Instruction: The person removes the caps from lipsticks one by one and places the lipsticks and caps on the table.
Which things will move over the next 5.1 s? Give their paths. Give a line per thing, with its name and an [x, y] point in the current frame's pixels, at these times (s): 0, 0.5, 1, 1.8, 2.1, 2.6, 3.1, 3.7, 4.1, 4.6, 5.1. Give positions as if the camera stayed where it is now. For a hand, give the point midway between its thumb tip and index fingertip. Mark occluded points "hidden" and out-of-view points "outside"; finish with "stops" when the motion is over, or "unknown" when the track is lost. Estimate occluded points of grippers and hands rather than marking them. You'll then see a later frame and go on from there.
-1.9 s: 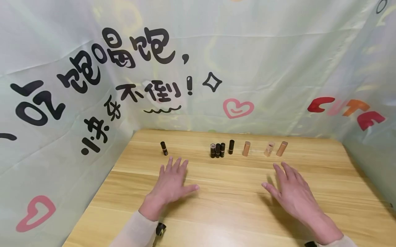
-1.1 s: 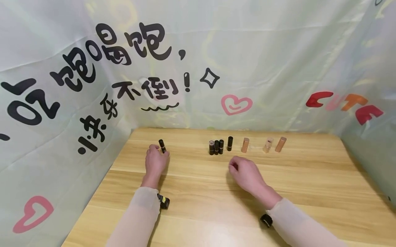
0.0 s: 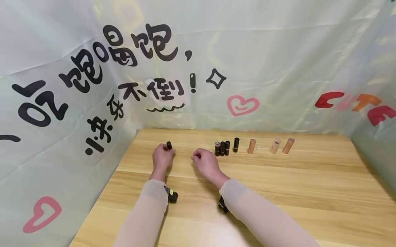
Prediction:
pink lipstick with black base: [170, 149] [185, 151] [204, 159] [227, 169] [229, 170] [230, 171] [231, 170] [230, 170] [230, 172] stops
short black lipstick cap: [169, 145] [185, 147] [205, 154] [229, 163] [230, 163] [232, 163] [233, 162] stops
left hand: [175, 148] [190, 152] [210, 161] [235, 171] [237, 171] stops
right hand: [195, 157] [195, 152] [206, 155] [229, 165] [230, 166] [232, 166] [233, 165] [232, 164] [233, 163] stops

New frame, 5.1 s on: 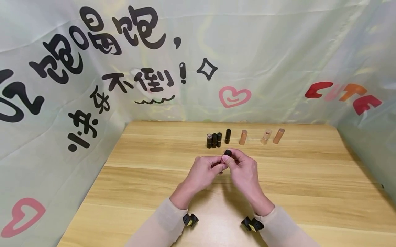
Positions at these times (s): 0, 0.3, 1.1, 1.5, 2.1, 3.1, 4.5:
pink lipstick with black base: [223, 167] [221, 166] [223, 165] [224, 165] [223, 162] [208, 156] [172, 154]
short black lipstick cap: [228, 154] [225, 152] [228, 152] [230, 152] [228, 151] [226, 151] [180, 156]
left hand: [232, 164] [229, 162] [232, 165] [233, 165] [232, 163] [216, 157] [177, 154]
right hand: [228, 155] [225, 154] [228, 154] [229, 152] [227, 151] [229, 148] [182, 156]

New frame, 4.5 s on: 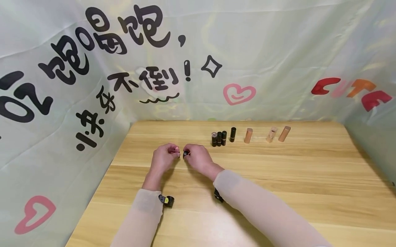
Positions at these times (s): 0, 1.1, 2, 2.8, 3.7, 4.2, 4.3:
left hand: [182, 152] [182, 155] [172, 142] [214, 140] stops
right hand: [188, 154] [188, 155] [201, 147] [220, 145] stops

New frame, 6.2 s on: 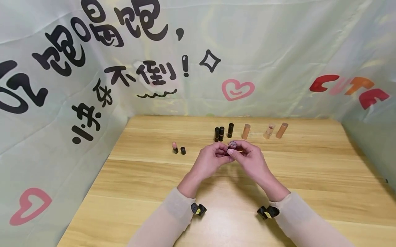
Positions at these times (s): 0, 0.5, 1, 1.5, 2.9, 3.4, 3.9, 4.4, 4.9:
red lipstick with black base: [228, 152] [228, 153] [229, 154] [229, 155] [204, 142] [194, 146] [195, 149] stops
clear lipstick cap: [233, 145] [232, 146] [233, 146] [232, 146] [228, 142] [212, 147] [207, 150] stops
left hand: [237, 156] [239, 156] [238, 157] [236, 157] [209, 144] [198, 150] stops
right hand: [232, 149] [232, 149] [232, 149] [232, 149] [227, 143] [212, 149] [207, 153] stops

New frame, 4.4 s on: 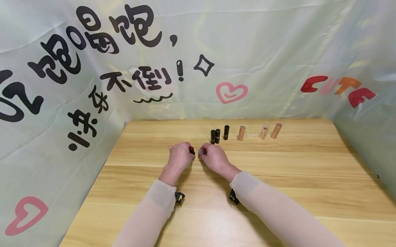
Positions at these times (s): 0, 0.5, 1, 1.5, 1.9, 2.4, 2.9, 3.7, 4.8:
gold and black lipstick tube: [213, 141] [213, 141] [213, 141] [213, 141] [213, 140] [212, 140] [212, 140] [224, 157] [230, 152]
tall black lipstick cap: [213, 134] [213, 134] [213, 134] [213, 134] [213, 134] [214, 133] [212, 135] [225, 144] [234, 145]
left hand: [196, 154] [196, 154] [197, 145] [213, 136] [216, 131] [216, 136] [216, 137] [230, 147] [238, 157]
right hand: [203, 155] [204, 156] [212, 149] [222, 143] [222, 140] [222, 140] [224, 139] [228, 143] [235, 148]

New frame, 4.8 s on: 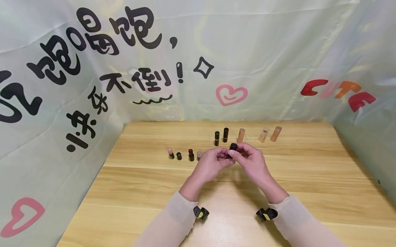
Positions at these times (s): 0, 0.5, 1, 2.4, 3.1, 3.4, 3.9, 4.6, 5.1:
gold and black lipstick tube: [230, 155] [232, 156] [231, 156] [233, 154] [232, 155] [227, 153] [210, 143] [210, 153] [214, 155]
tall black lipstick cap: [233, 148] [236, 146] [237, 146] [237, 144] [245, 142] [242, 144] [231, 146] [222, 153] [221, 155]
left hand: [237, 160] [239, 160] [239, 159] [240, 157] [237, 159] [233, 156] [216, 147] [213, 156] [215, 156]
right hand: [234, 150] [236, 150] [237, 150] [238, 147] [246, 142] [243, 144] [234, 147] [224, 154] [225, 157]

